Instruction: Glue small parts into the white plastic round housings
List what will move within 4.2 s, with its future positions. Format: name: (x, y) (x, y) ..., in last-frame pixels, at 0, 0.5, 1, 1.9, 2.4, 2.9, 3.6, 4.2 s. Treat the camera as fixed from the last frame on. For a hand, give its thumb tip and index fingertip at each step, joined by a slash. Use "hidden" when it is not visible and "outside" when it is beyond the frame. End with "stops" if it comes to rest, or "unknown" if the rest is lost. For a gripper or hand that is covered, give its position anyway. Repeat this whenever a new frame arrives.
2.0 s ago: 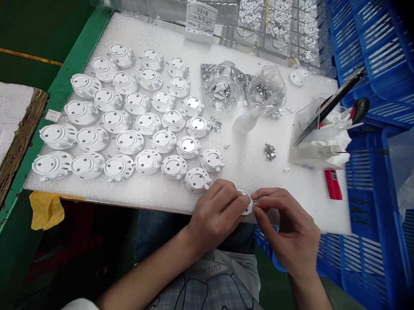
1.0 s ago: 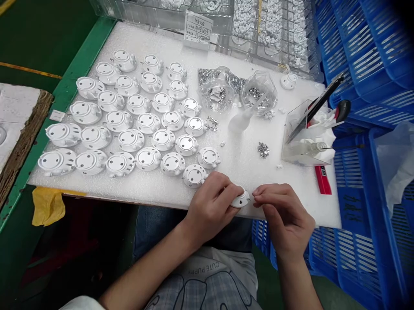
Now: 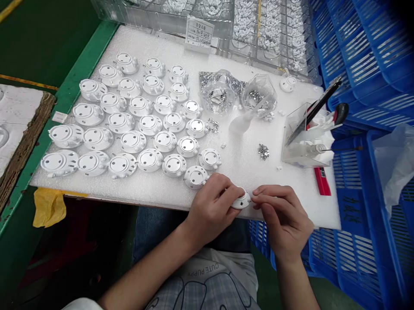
white round plastic housing: (241, 200) (241, 201) (240, 200) (243, 203) (242, 210) (247, 208) (240, 217) (238, 215)
left hand: (234, 191)/(244, 198) (234, 192)/(244, 198) (234, 192)/(244, 198) (240, 196)/(245, 200) (250, 211)/(248, 205) (251, 207)/(251, 203) (247, 218)/(246, 216) (243, 216)/(246, 217)
right hand: (259, 202)/(252, 201) (260, 204)/(252, 203) (259, 203)/(251, 200) (263, 205)/(255, 203) (244, 207)/(240, 200) (255, 205)/(256, 201) (254, 184)/(246, 183) (222, 147)/(221, 149)

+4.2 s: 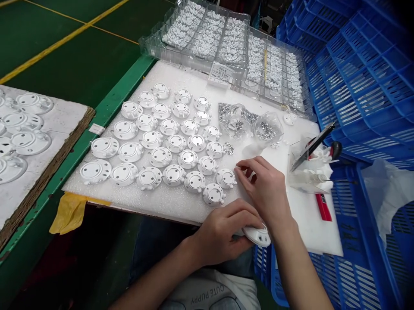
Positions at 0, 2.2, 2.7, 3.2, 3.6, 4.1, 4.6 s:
white round plastic housing: (257, 233) hidden hidden (266, 220) (264, 222) (267, 227) (267, 232)
small white plastic part: (235, 168) hidden hidden hidden (268, 216) (270, 220) (273, 227)

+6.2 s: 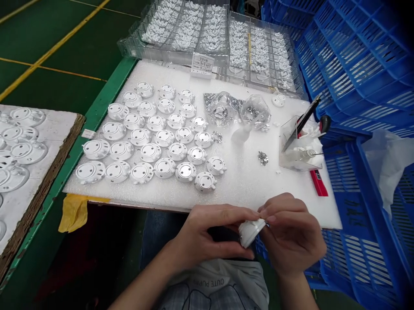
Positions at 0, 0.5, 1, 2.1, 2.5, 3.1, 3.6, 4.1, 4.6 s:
white round plastic housing: (251, 232) (247, 228) (248, 227) (236, 192) stops
translucent glue squeeze bottle: (240, 136) (240, 136) (240, 136) (291, 148) (284, 156) (287, 173) (287, 174) (288, 175) (300, 159)
left hand: (254, 259)/(259, 217) (255, 260)/(258, 214) (251, 250)/(264, 214) (234, 187)/(238, 186) (238, 185)/(240, 186) stops
right hand: (250, 218)/(265, 223) (249, 216)/(257, 221) (249, 216)/(257, 214) (294, 146)/(286, 149) (298, 137)/(285, 157) (290, 157)/(290, 185) (285, 159)/(288, 186) (288, 159)/(289, 186) (328, 142)/(294, 172)

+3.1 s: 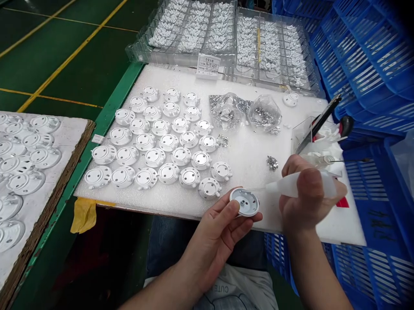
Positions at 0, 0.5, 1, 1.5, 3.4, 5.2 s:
translucent glue squeeze bottle: (301, 185) (301, 186) (302, 188) (317, 171) (242, 152) (242, 152)
thin metal rod: (335, 161) (335, 161) (335, 161) hidden (322, 190) (334, 154)
right hand: (304, 168)/(304, 198) (299, 170)/(302, 199) (302, 171)/(303, 198) (354, 154)/(309, 183) (412, 179)/(383, 200) (375, 183)/(336, 177)

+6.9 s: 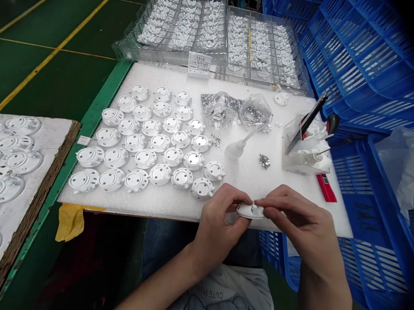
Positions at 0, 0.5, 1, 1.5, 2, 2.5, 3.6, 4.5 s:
white round plastic housing: (250, 212) (249, 214) (247, 215) (245, 211) (250, 218) (251, 221) (247, 233) (236, 227)
left hand: (251, 211)/(254, 211) (245, 218)/(255, 209) (243, 218)/(258, 210) (253, 219)/(252, 207) (257, 240)/(261, 208) (261, 243)/(264, 212) (257, 267)/(255, 220) (242, 246)/(234, 213)
right hand: (260, 207)/(253, 204) (256, 208)/(257, 210) (254, 208)/(261, 208) (256, 216)/(257, 213) (260, 217)/(252, 214) (262, 217)/(256, 215) (255, 223)/(254, 225) (265, 187)/(264, 181)

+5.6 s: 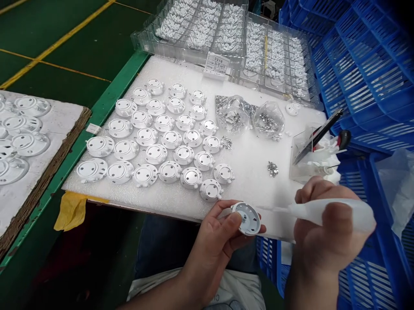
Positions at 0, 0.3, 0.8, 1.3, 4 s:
translucent glue squeeze bottle: (330, 213) (318, 217) (312, 215) (311, 215) (267, 151)
right hand: (325, 199)/(318, 221) (308, 202)/(309, 230) (302, 200)/(304, 228) (299, 198)/(305, 228) unknown

